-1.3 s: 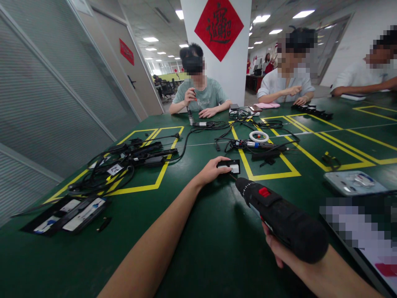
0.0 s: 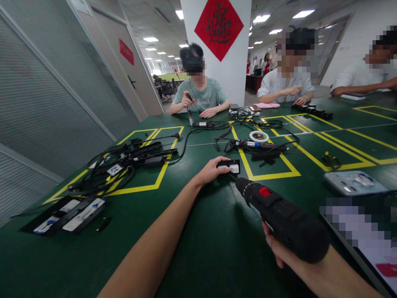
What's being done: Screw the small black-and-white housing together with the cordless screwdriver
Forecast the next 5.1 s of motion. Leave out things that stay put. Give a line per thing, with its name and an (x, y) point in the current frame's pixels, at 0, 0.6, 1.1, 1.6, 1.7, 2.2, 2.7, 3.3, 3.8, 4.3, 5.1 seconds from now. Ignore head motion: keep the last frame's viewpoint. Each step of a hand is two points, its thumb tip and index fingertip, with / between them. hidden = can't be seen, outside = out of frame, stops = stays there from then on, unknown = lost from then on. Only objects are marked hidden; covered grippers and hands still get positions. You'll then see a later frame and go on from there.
right hand: (269, 233)/(259, 227) (268, 235)/(262, 228) (273, 221)/(264, 194) (271, 228)/(265, 230) (271, 228)/(263, 227) (268, 231)/(262, 226) (269, 234)/(261, 226) (268, 231)/(258, 219) (267, 232)/(261, 223) (268, 236)/(261, 217) (269, 228)/(260, 220)

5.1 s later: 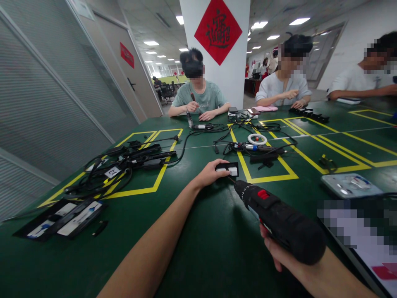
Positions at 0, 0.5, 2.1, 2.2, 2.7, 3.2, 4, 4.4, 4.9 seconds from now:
black and red cordless screwdriver: (278, 219) (282, 243) (236, 264) stops
left hand: (230, 173)/(229, 164) (229, 176)/(228, 163) (226, 182)/(225, 168) (226, 181)/(225, 168) (227, 183)/(230, 173) (228, 181)/(233, 170) (228, 179)/(231, 167) stops
right hand: (267, 231)/(259, 223) (271, 264)/(272, 204) outside/(225, 268) (237, 197)/(227, 187) (226, 180)/(230, 175) (229, 176)/(231, 174) (232, 167)/(230, 172) unknown

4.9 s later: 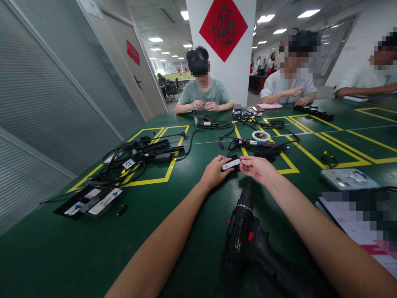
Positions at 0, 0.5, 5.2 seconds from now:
small black-and-white housing: (230, 164) (228, 164) (52, 255)
left hand: (233, 169)/(233, 159) (232, 169)/(232, 163) (204, 214)/(200, 189)
right hand: (242, 158)/(239, 158) (232, 164)/(233, 161) (206, 188)/(203, 194)

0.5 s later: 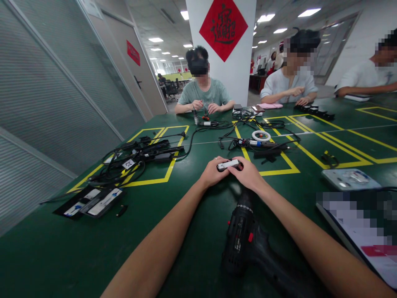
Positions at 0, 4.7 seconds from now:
small black-and-white housing: (228, 165) (50, 257)
left hand: (232, 170)/(232, 163) (204, 215)/(199, 189)
right hand: (232, 164)/(233, 161) (206, 189)/(203, 194)

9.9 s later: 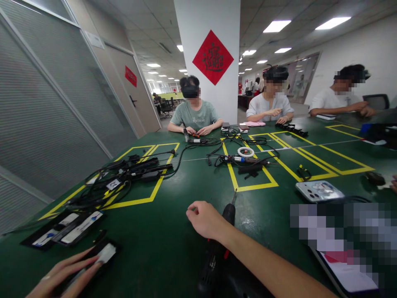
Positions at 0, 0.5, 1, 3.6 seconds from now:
small black-and-white housing: hidden (196, 191) (211, 190) (214, 189)
right hand: (187, 211)/(188, 212) (205, 240)/(201, 216) (241, 279)/(228, 235) unknown

